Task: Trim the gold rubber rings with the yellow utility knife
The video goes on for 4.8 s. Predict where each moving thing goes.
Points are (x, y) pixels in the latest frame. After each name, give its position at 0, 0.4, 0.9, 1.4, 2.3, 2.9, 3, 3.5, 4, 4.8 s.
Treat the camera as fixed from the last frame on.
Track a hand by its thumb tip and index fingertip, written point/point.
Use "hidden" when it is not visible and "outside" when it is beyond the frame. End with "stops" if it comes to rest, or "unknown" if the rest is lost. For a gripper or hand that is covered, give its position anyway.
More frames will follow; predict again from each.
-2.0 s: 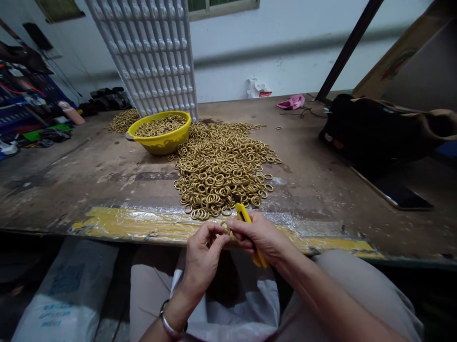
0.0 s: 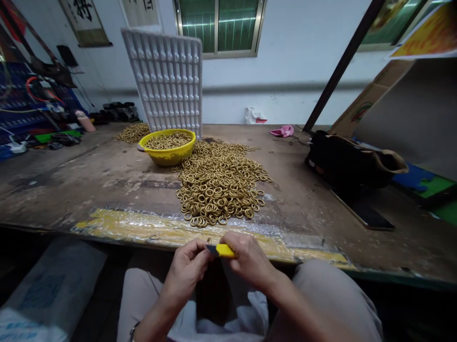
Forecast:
yellow utility knife: (224, 251) (223, 252) (241, 216) (220, 220) (222, 239) (232, 222) (237, 215) (229, 208) (235, 219) (221, 236)
gold rubber ring: (209, 242) (210, 243) (233, 289) (203, 286) hidden hidden hidden hidden hidden hidden
gold rubber ring: hidden hidden hidden hidden (210, 240) (208, 245) (207, 245) (203, 250) hidden hidden
gold rubber ring: hidden hidden hidden hidden hidden hidden hidden hidden (226, 234) (206, 228)
left hand: (213, 248)/(211, 256) (214, 250)/(213, 258) (235, 300)/(226, 319) (216, 260)/(217, 269) (209, 238)/(208, 246) (209, 247)/(204, 256) (207, 247)/(203, 259) (205, 232)/(211, 239) (223, 238)/(226, 239) (211, 228)/(209, 234)
right hand: (230, 252)/(223, 251) (226, 255)/(221, 254) (245, 223)/(240, 223) (225, 225)/(224, 228) (225, 242)/(226, 247) (240, 228)/(236, 229) (241, 220)/(239, 223) (237, 212)/(235, 213) (226, 229)/(235, 234) (229, 239)/(226, 239)

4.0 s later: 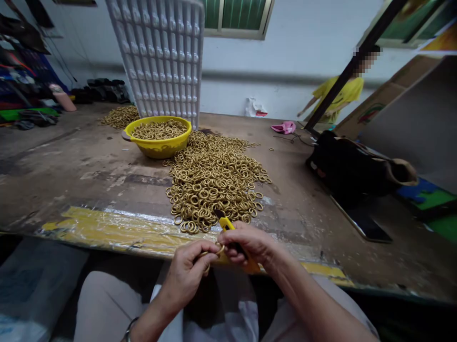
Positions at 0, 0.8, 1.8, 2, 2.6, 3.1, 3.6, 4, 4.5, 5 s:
yellow utility knife: (231, 231) (214, 247) (221, 206) (229, 203) (227, 227) (214, 243) (230, 218) (202, 226) (202, 225) (217, 221)
gold rubber ring: (219, 248) (197, 241) (193, 242) hidden hidden hidden hidden hidden hidden hidden
gold rubber ring: hidden hidden hidden hidden (209, 228) (199, 236) (205, 257) hidden hidden hidden
left hand: (216, 252)/(219, 253) (202, 242)/(200, 247) (193, 238)/(195, 246) (192, 234)/(199, 235) (209, 233)/(208, 232) (204, 238)/(202, 242) (202, 261)/(198, 274) (180, 248)/(187, 247) (195, 245)/(198, 253) (193, 237)/(193, 236)
right hand: (220, 243)/(230, 249) (223, 250)/(219, 250) (228, 210)/(224, 210) (227, 207)/(230, 212) (210, 224)/(215, 231) (225, 248)/(219, 247) (234, 226)/(231, 227) (212, 227)/(202, 212) (211, 224)/(208, 224) (200, 228)/(206, 234)

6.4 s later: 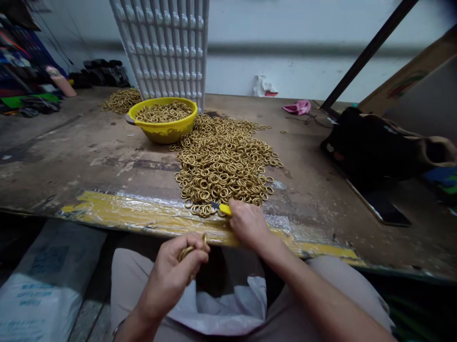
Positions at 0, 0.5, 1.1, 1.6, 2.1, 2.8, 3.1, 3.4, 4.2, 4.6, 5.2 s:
yellow utility knife: (225, 209) (208, 216) (228, 214) (216, 232) (226, 214) (224, 218) (227, 222) (227, 227) (212, 244) (225, 214) (197, 216)
gold rubber ring: hidden hidden (207, 225) (203, 225) (217, 261) hidden hidden hidden hidden hidden hidden
gold rubber ring: hidden hidden hidden hidden hidden (204, 229) (203, 232) (201, 232) (202, 235) (200, 259) hidden
left hand: (207, 245)/(202, 251) (193, 233)/(198, 235) (205, 229)/(208, 231) (207, 231)/(204, 237) (218, 265)/(212, 281) (210, 237)/(201, 231) (211, 235)/(211, 240) (205, 232)/(206, 245) (204, 233)/(201, 248) (201, 258)/(204, 276) (194, 247)/(198, 251)
right hand: (231, 214)/(227, 214) (217, 217)/(211, 217) (208, 220)/(208, 228) (227, 234)/(218, 233) (233, 216)/(226, 215) (206, 225)/(214, 234) (207, 230)/(212, 238) (220, 231)/(221, 237) (223, 238)/(217, 240) (229, 216)/(221, 213) (208, 216)/(203, 215)

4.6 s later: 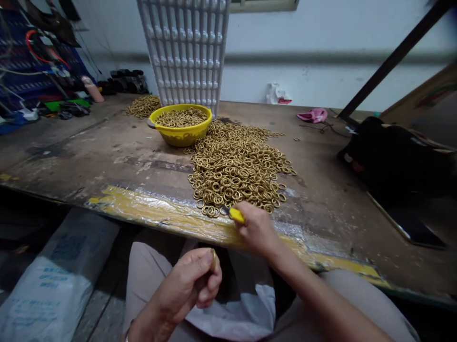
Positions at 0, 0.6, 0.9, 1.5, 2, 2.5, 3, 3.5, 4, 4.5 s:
yellow utility knife: (236, 216) (208, 216) (234, 210) (236, 223) (220, 237) (211, 220) (228, 211) (227, 223) (216, 240) (220, 222)
gold rubber ring: hidden hidden (216, 223) (216, 232) (210, 229) (203, 240) hidden hidden hidden hidden
gold rubber ring: hidden hidden hidden hidden hidden hidden (211, 226) (217, 243) (207, 232) (219, 262)
left hand: (215, 254)/(217, 272) (207, 245)/(210, 249) (213, 234)/(212, 223) (214, 238)/(215, 240) (212, 233)/(211, 239) (203, 244)/(201, 255) (204, 238)/(202, 235) (213, 250)/(217, 248) (208, 238)/(206, 243) (219, 268)/(212, 287)
right hand: (241, 218)/(233, 214) (219, 217)/(214, 215) (217, 214)/(227, 221) (218, 224)/(228, 235) (229, 236)/(224, 236) (222, 220)/(215, 216) (214, 219)/(225, 228) (218, 236)/(227, 242) (224, 242)/(221, 240) (230, 221)/(226, 220)

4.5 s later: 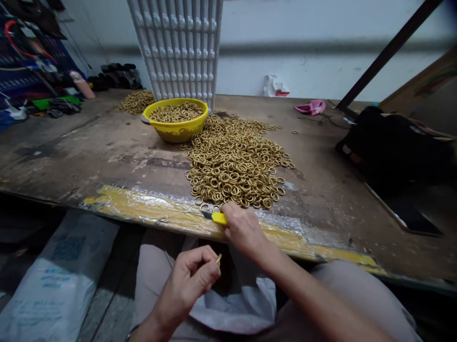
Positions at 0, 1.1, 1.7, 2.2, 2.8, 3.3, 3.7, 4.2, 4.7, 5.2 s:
yellow utility knife: (219, 219) (226, 222) (216, 241) (211, 215) (233, 216) (231, 218) (218, 237) (219, 230) (202, 219) (227, 214)
gold rubber ring: hidden (210, 237) (204, 233) (214, 270) hidden hidden hidden hidden hidden hidden
gold rubber ring: hidden hidden hidden hidden (217, 229) (214, 229) (206, 229) (208, 234) hidden hidden
left hand: (219, 265)/(213, 284) (212, 245)/(215, 248) (206, 240)/(205, 249) (216, 277)/(207, 296) (214, 237)/(212, 235) (217, 234)/(213, 242) (205, 234)/(204, 241) (207, 241)/(207, 250) (187, 242)/(194, 243) (206, 233)/(210, 233)
right hand: (230, 217)/(225, 216) (212, 232)/(218, 241) (222, 236)/(219, 236) (223, 215)/(218, 214) (217, 220)/(228, 228) (216, 223)/(225, 235) (226, 239)/(224, 241) (234, 227)/(230, 229) (213, 217)/(208, 217) (210, 220)/(214, 230)

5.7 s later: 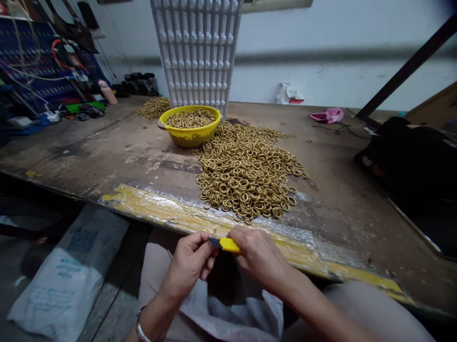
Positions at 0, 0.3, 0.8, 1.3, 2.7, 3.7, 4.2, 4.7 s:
yellow utility knife: (228, 245) (233, 240) (250, 207) (256, 214) (252, 207) (249, 202) (243, 220) (229, 234)
gold rubber ring: (214, 235) (221, 232) (230, 256) hidden hidden hidden hidden hidden
gold rubber ring: hidden hidden hidden (240, 220) (226, 239) hidden hidden hidden
left hand: (217, 240)/(216, 250) (221, 237)/(219, 248) (230, 256)/(227, 271) (227, 224)/(225, 229) (227, 240)/(225, 248) (231, 235)/(231, 234) (227, 231)/(227, 230) (220, 231)/(219, 234)
right hand: (241, 248)/(233, 250) (242, 235)/(236, 237) (260, 209)/(252, 203) (244, 220)/(247, 220) (255, 210)/(256, 212) (246, 205)/(246, 211) (224, 222)/(228, 237) (236, 235)/(233, 235)

